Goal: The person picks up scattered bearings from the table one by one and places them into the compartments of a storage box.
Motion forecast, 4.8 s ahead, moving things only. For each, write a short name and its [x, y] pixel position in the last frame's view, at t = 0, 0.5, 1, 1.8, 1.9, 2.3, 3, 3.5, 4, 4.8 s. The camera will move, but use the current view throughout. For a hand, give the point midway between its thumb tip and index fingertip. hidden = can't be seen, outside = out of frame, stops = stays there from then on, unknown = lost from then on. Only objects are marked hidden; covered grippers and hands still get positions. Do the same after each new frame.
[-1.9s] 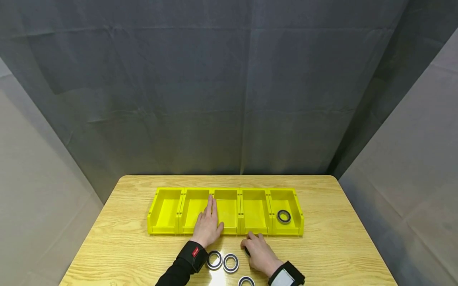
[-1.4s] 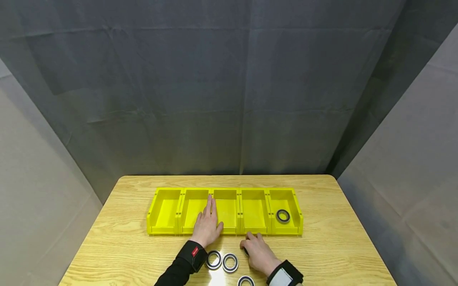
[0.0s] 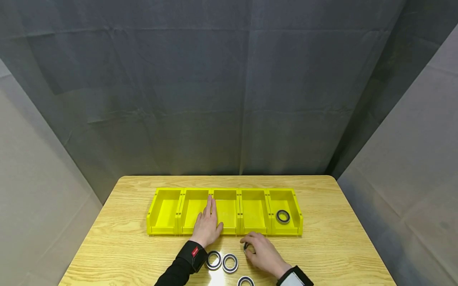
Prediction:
right hand: [244, 246] [245, 240] [247, 233] [246, 236] [246, 236] [244, 239] [246, 237] [250, 233] [259, 226] [272, 224]

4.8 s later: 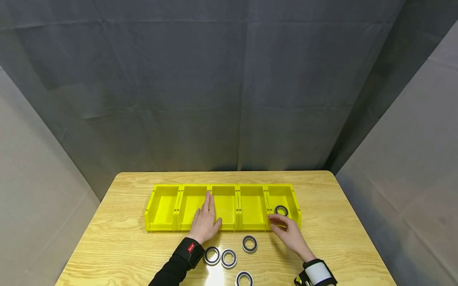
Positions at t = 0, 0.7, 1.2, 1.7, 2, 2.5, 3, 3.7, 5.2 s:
black and silver ring bearing: [250, 244] [250, 244] [250, 244] [250, 244] [250, 244] [249, 244] [249, 244] [255, 223] [251, 210]
left hand: [219, 206] [211, 211] [214, 221] [222, 233] [223, 234] [215, 214] stops
right hand: [271, 220] [282, 222] [289, 227] [272, 236] [255, 242] [244, 243] [245, 244] [249, 223] [247, 206]

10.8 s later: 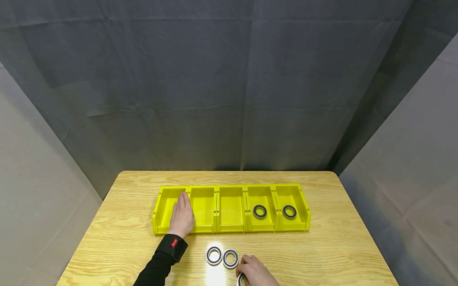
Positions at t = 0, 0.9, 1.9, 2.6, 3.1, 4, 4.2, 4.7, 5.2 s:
black and silver ring bearing: [245, 280] [246, 277] [248, 264] [247, 245] [246, 235] stops
right hand: [244, 276] [240, 274] [243, 266] [242, 245] [240, 236] stops

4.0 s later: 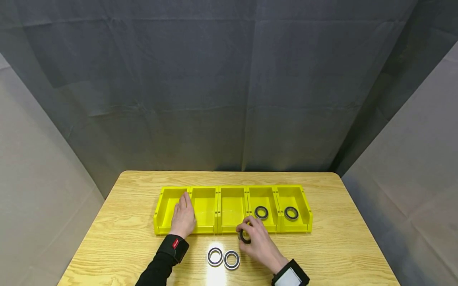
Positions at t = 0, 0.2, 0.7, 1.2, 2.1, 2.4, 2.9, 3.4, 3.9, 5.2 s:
black and silver ring bearing: [245, 235] [245, 235] [245, 235] [246, 236] [245, 236] [246, 236] [249, 235] [247, 231] [239, 220] [231, 216]
right hand: [240, 236] [240, 235] [239, 235] [240, 236] [241, 236] [241, 236] [243, 235] [241, 231] [234, 221] [231, 217]

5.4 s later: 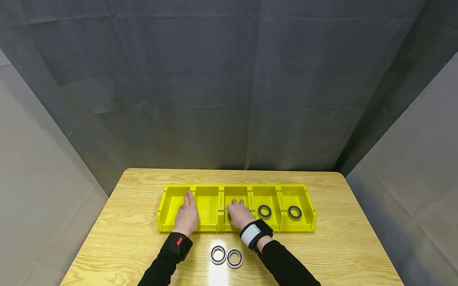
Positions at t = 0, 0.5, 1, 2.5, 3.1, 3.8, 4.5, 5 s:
black and silver ring bearing: [235, 258] [235, 258] [235, 258] [234, 256] [231, 256] [225, 257] [226, 241] [216, 217]
left hand: [195, 200] [195, 200] [194, 200] [249, 260] [243, 261] [234, 264] [236, 244] [226, 218]
right hand: [233, 216] [232, 213] [248, 193] stops

